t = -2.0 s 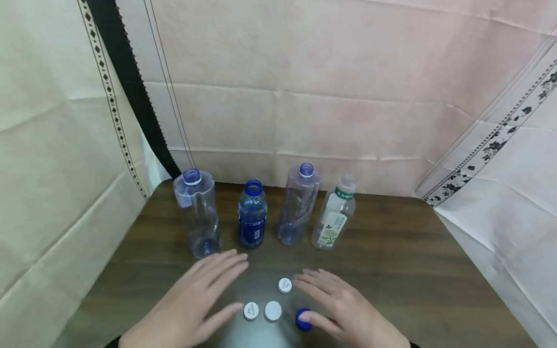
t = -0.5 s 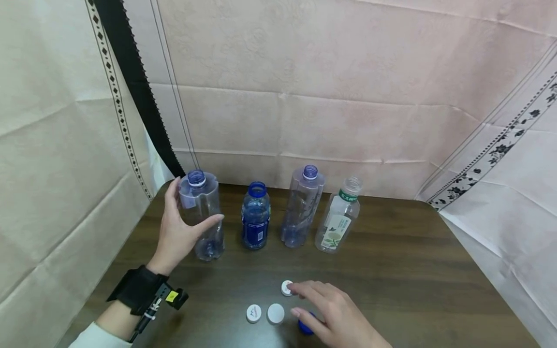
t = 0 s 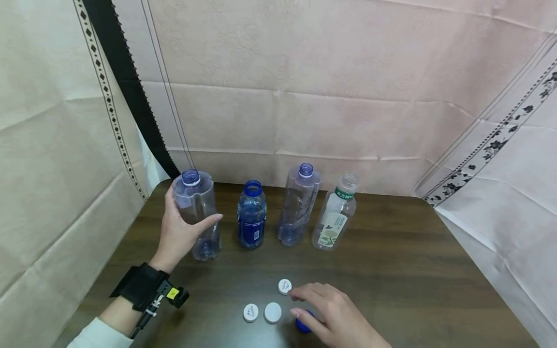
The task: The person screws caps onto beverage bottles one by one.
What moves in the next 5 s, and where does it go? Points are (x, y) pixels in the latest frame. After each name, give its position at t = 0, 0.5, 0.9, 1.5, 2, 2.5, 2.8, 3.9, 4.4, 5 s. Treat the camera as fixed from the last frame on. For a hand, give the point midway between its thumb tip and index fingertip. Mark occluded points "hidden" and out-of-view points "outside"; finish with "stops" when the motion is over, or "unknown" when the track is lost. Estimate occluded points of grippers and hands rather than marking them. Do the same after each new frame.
large clear bluish plastic bottle: (198, 216) (206, 222) (220, 232) (237, 248) (242, 252) stops
white bottle cap with printed logo: (251, 312) (251, 312) (251, 312) (251, 312) (251, 312) (251, 312) (249, 313) (253, 309) (273, 268) (261, 225)
left hand: (195, 197) (203, 203) (217, 213) (237, 231) (242, 236) (245, 240) stops
right hand: (288, 304) (292, 301) (292, 301) (287, 306) (272, 309) (257, 309) (252, 310) (253, 308) (273, 271) (259, 225)

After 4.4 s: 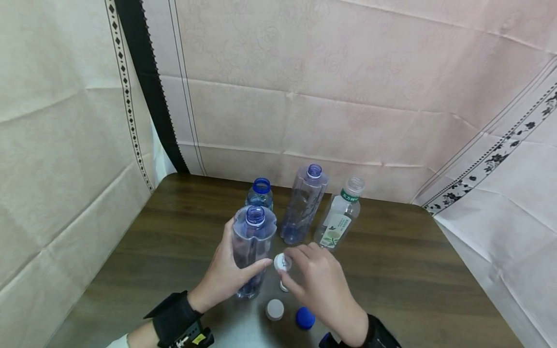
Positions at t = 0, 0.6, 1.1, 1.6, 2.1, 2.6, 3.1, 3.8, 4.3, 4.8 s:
white bottle cap with printed logo: (282, 262) (275, 218) (260, 210) (252, 211) stops
right hand: (280, 265) (271, 219) (258, 213) (250, 213) (250, 217) (251, 217) (248, 213) stops

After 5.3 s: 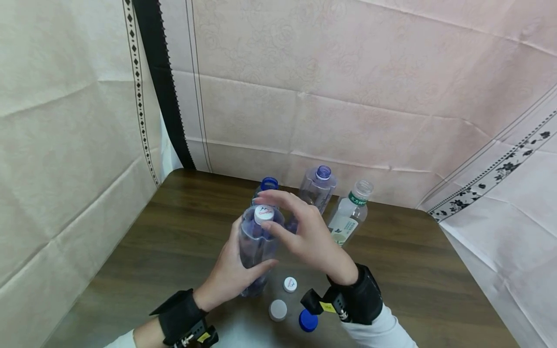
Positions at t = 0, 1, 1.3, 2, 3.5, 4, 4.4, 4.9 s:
large clear bluish plastic bottle: (258, 249) (258, 249) (258, 249) (259, 248) (207, 220) stops
white bottle cap with printed logo: (264, 214) (265, 213) (264, 213) (266, 213) (203, 182) stops
left hand: (260, 234) (260, 235) (260, 235) (262, 234) (206, 204) (205, 203) (271, 220) (306, 195)
right hand: (260, 210) (262, 214) (264, 218) (269, 215) (321, 235) (326, 238) (326, 242) (324, 243)

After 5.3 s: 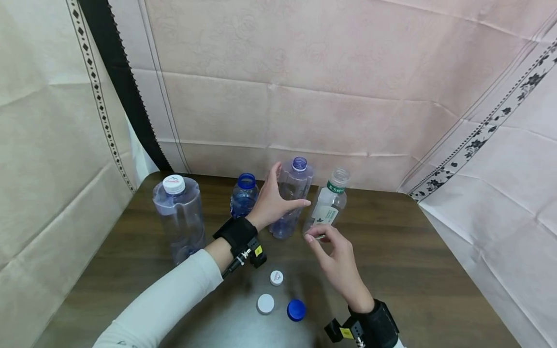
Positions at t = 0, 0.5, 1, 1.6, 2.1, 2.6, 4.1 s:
large clear purplish plastic bottle: (291, 198) (291, 198) (288, 214) (229, 252) (221, 261) (217, 260) (213, 266)
white bottle cap with printed logo: (276, 277) (276, 277) (276, 277) (276, 277) (276, 277) (275, 278) (262, 228)
left hand: (292, 179) (293, 181) (293, 195) (236, 227) (232, 236) (231, 240) (229, 242)
right hand: (305, 236) (306, 238) (309, 239) (301, 246) (281, 256) (273, 272) (255, 228)

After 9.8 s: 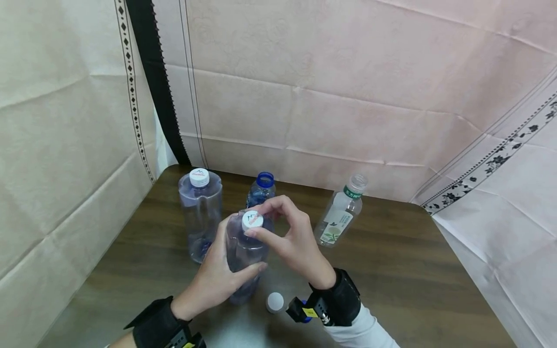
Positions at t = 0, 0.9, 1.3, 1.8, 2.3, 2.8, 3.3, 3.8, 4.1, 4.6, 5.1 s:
large clear purplish plastic bottle: (246, 255) (244, 241) (243, 230) (245, 217) (244, 212) (238, 211) stops
small blue bottle with dark blue label: (262, 192) (262, 192) (262, 192) (262, 192) (262, 192) (269, 202) (266, 202) (291, 215) (301, 237) (302, 253) (301, 252)
white bottle cap with printed logo: (252, 220) (248, 205) (245, 194) (243, 180) stops
left hand: (249, 238) (245, 223) (242, 212) (243, 209) (246, 213) (266, 257) (264, 263) (270, 261) (273, 257) (275, 249) (287, 234)
right hand: (253, 220) (296, 212) (303, 217) (299, 212) (277, 192) (264, 189) (263, 190) (286, 200) (292, 220) (291, 236) (289, 237)

